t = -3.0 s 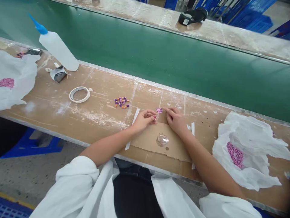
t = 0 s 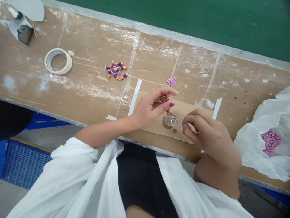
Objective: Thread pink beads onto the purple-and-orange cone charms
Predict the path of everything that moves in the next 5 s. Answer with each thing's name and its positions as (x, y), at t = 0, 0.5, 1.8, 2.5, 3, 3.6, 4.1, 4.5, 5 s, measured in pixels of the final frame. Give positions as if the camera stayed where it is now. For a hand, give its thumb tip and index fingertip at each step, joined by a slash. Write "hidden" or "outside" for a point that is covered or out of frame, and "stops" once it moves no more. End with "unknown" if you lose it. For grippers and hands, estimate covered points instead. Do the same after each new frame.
purple-and-orange cone charm: (169, 100) (171, 105) (174, 118) (173, 112) (170, 112) (168, 112) (169, 111) (159, 97) hidden
thin toothpick: hidden hidden (183, 124) (193, 93) hidden hidden hidden hidden hidden
left hand: (178, 106)/(178, 98) (182, 111)/(174, 104) (187, 121)/(177, 118) (178, 115)/(176, 110) (174, 118)/(173, 109) (175, 117)/(172, 110) (175, 115)/(174, 109) (160, 98)/(167, 95) (163, 103)/(159, 107)
right hand: (186, 122)/(185, 127) (180, 123)/(180, 128) (182, 122)/(176, 126) (196, 97)/(189, 97) (178, 113)/(179, 125) (176, 113)/(175, 122) (177, 113)/(175, 125) (170, 97)/(171, 102) (126, 81)/(125, 81)

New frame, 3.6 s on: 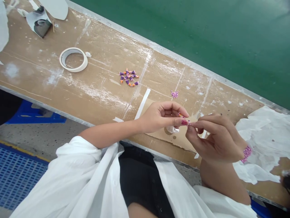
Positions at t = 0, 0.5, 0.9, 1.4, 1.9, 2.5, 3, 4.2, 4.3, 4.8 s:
purple-and-orange cone charm: (184, 119) (183, 119) (178, 107) hidden hidden hidden hidden hidden hidden hidden
purple-and-orange cone charm: hidden hidden hidden (134, 85) (168, 90) (167, 102) (168, 104) (178, 118) (179, 120) (180, 122)
left hand: (194, 124)/(184, 118) (193, 122)/(185, 118) (183, 108)/(182, 106) (182, 112)/(175, 115) (173, 94)/(163, 91) (170, 100)/(164, 102) (169, 102)/(168, 102) (192, 124)/(181, 122) (191, 126)/(181, 123) (188, 128)/(182, 128)
right hand: (187, 121)/(189, 128) (187, 121)/(188, 130) (182, 108)/(183, 112) (137, 88)/(135, 87) (168, 91)/(166, 95) (180, 99)/(178, 100) (183, 101)/(181, 103) (184, 123)/(186, 122) (184, 124)/(187, 124) (185, 126)/(187, 129)

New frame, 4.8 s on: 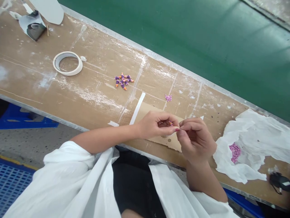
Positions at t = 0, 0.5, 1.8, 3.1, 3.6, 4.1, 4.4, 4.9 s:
purple-and-orange cone charm: (173, 125) (172, 116) (174, 127) (174, 128) hidden hidden hidden hidden
purple-and-orange cone charm: hidden hidden hidden hidden hidden (137, 84) (168, 105) (173, 124)
thin toothpick: hidden hidden (180, 129) (185, 134) hidden hidden hidden hidden
left hand: (181, 131)/(175, 131) (177, 118)/(174, 116) (186, 129)/(173, 127) (182, 133)/(174, 129) (183, 114)/(168, 124) (176, 108)/(164, 118) (166, 99)/(163, 110) (185, 127)/(169, 131)
right hand: (178, 129)/(180, 132) (179, 134)/(179, 137) (180, 129)/(182, 135) (181, 132)/(181, 133) (148, 90)/(148, 89) (141, 85)/(142, 85) (168, 105)/(172, 106) (173, 123)/(174, 122)

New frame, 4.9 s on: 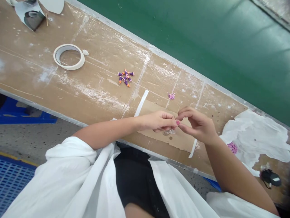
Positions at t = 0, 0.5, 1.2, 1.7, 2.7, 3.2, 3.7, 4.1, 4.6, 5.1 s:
purple-and-orange cone charm: (177, 122) (173, 111) (169, 114) (171, 114) (175, 116) (174, 119) (176, 119) (174, 116) (173, 113) (171, 111)
left hand: (190, 126)/(173, 129) (179, 113)/(171, 115) (170, 115)/(169, 113) (173, 113)/(169, 114) (185, 123)/(177, 120) (179, 125)/(174, 124) (182, 122)/(177, 123) (184, 122)/(177, 123) unknown
right hand: (177, 121)/(178, 120) (176, 103)/(172, 103) (180, 104)/(178, 105) (177, 105)/(179, 107) (179, 119)/(181, 121) (178, 122)/(181, 126) stops

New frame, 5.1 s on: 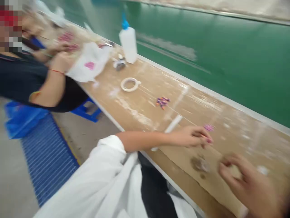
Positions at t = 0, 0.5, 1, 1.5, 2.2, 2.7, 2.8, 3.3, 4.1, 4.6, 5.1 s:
purple-and-orange cone charm: (207, 139) (207, 137) (212, 151) (215, 153) (216, 156) (214, 152) (211, 154) (197, 147) hidden hidden hidden
purple-and-orange cone charm: hidden hidden hidden hidden hidden hidden hidden (165, 106) (210, 140) (204, 134) (204, 136)
thin toothpick: hidden (209, 164) (223, 164) (218, 162) hidden hidden hidden hidden hidden hidden hidden
left hand: (222, 148)/(215, 148) (216, 141)/(205, 140) (228, 159)/(209, 155) (234, 161)/(211, 156) (236, 161)/(212, 159) (226, 156)/(216, 156) (221, 154)/(215, 156) (224, 143)/(210, 151) (224, 143)/(207, 141) (212, 132)/(202, 135) (208, 135)/(207, 133)
right hand: (214, 159)/(216, 166) (212, 165)/(213, 170) (223, 163)/(226, 169) (220, 161)/(221, 166) (219, 162)/(219, 167) (223, 135)/(223, 138) (202, 120)/(202, 122) (168, 105)/(169, 105) (213, 143)/(213, 145) (219, 132)/(214, 130) (217, 132)/(210, 129)

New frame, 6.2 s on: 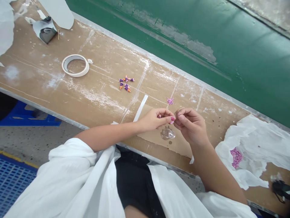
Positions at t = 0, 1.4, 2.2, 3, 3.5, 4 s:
thin toothpick: hidden hidden hidden (174, 135) (178, 126) (175, 127)
left hand: (182, 121)/(173, 120) (178, 126)/(173, 128) (180, 125)/(174, 126) (180, 116)/(168, 115) (184, 121)/(170, 121) (184, 121)/(170, 121)
right hand: (179, 116)/(179, 117) (177, 126)/(178, 129) (180, 126)/(183, 131) (177, 133)/(178, 138) (179, 126)/(179, 132) (178, 125)/(176, 131)

